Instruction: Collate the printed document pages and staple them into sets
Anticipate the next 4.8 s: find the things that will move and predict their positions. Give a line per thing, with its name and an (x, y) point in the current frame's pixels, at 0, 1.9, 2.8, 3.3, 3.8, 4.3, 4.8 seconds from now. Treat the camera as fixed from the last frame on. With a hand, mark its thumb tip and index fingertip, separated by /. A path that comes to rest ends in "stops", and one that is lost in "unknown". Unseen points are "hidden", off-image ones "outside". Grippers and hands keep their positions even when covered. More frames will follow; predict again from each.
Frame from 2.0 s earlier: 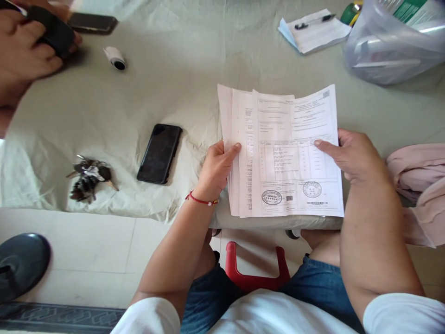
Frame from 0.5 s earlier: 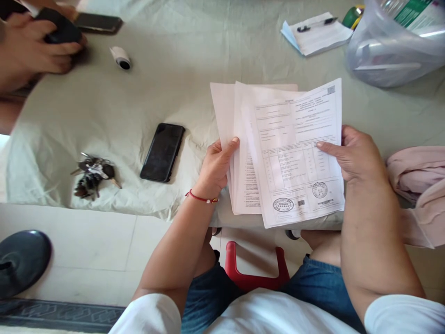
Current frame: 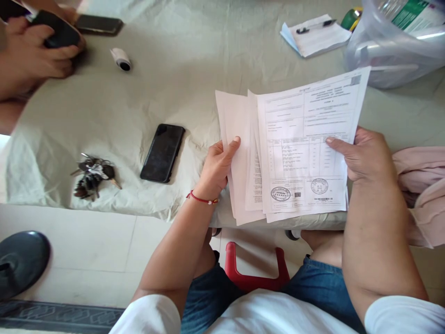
stack of printed document pages: (289, 150) (283, 156) (283, 148) (262, 110) (288, 74) (287, 85) (286, 87)
left hand: (245, 134)/(243, 146) (248, 142)/(244, 146) (250, 136)/(249, 138) (247, 134)/(247, 126) (245, 153)/(228, 139) (261, 165)/(255, 144) (252, 166)/(244, 136)
right hand: (322, 143)/(326, 128) (313, 144)/(313, 134) (303, 137)/(310, 124) (294, 146)/(292, 131) (325, 135)/(325, 123) (298, 158)/(306, 127) (297, 155)/(304, 124)

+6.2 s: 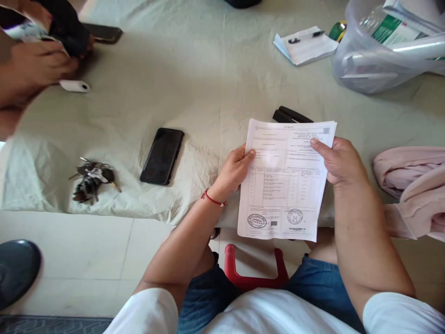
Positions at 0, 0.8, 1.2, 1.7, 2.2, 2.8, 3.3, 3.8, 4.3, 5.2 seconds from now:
stack of printed document pages: (285, 180) (286, 204) (281, 206) (280, 206) (278, 209) (279, 209) (280, 208) (275, 200) (269, 197) (265, 185)
left hand: (261, 147)/(263, 153) (275, 151)/(265, 165) (273, 149)/(260, 167) (272, 148)/(259, 166) (273, 148)/(261, 167) (272, 148)/(260, 167) (272, 149)/(259, 166) (257, 141)/(243, 161) (245, 136)/(233, 156) (234, 132)/(222, 152)
right hand: (307, 139)/(304, 141) (282, 148)/(270, 146) (275, 149)/(266, 150) (269, 152)/(261, 142) (276, 151)/(267, 155) (272, 153)/(260, 150) (271, 152)/(260, 141) (289, 152)/(284, 156) (300, 149)/(294, 150) (292, 149)/(294, 151)

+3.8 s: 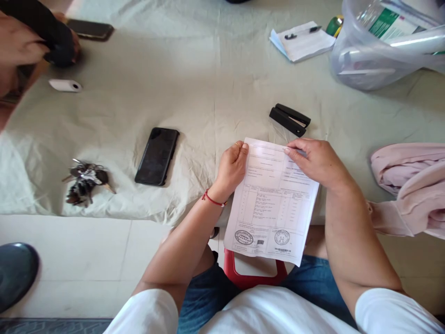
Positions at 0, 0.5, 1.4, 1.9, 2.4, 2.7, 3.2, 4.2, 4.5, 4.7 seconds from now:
stack of printed document pages: (273, 199) (266, 196) (262, 184) (260, 183) (261, 179) (265, 178) (270, 166) (307, 137) stops
left hand: (254, 139)/(240, 160) (241, 135)/(229, 155) (230, 131)/(219, 151) (225, 131)/(215, 150) (225, 126)/(217, 147) (226, 126)/(222, 145) (241, 130)/(236, 148) (248, 174)/(243, 182) (248, 177)/(245, 184) (247, 177)/(241, 184)
right hand: (286, 150)/(282, 154) (298, 147)/(292, 148) (289, 147)/(292, 149) (289, 146)/(290, 147) (289, 141)/(292, 145) (287, 142)/(287, 146) (297, 134)/(297, 137) (348, 128)/(349, 123) stops

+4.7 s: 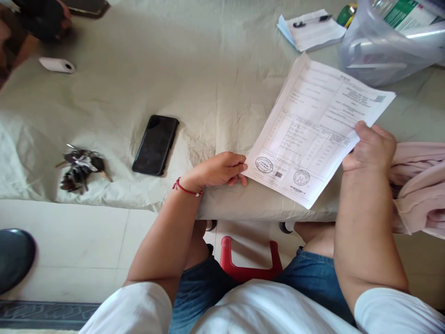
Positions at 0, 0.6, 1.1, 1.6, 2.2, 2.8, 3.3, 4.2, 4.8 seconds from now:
stack of printed document pages: (311, 131) (306, 133) (310, 132) (284, 148) (280, 150) (273, 166) (272, 175) (277, 200) (275, 201)
left hand: (248, 170)/(241, 177) (247, 158)/(236, 170) (247, 165)/(242, 172) (246, 140)/(233, 161) (246, 140)/(241, 151) (243, 127)/(239, 147) (242, 125)/(240, 142) (269, 142)/(256, 160) (269, 142)/(255, 162)
right hand: (354, 123)/(355, 119) (348, 125)/(350, 119) (352, 123)/(353, 117) (318, 121)/(317, 122) (311, 124)/(313, 126) (297, 133)/(295, 134) (299, 132)/(298, 135) (271, 145)/(258, 135) (267, 145)/(253, 137)

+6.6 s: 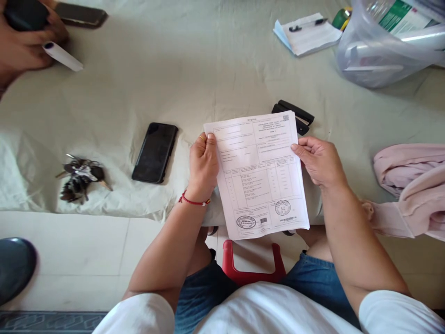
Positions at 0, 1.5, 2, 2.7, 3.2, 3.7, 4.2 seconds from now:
stack of printed document pages: (259, 174) (258, 174) (260, 176) (273, 173) (290, 185) (292, 182) (302, 186)
left hand: (216, 127)/(217, 147) (219, 130)/(214, 149) (222, 130)/(221, 142) (231, 133)/(233, 146) (256, 148)/(256, 160) (257, 146)/(247, 166) (265, 151)/(263, 164)
right hand: (288, 144)/(290, 147) (288, 147)/(290, 149) (288, 146)/(289, 146) (299, 142)/(300, 146) (278, 147)/(265, 124) unknown

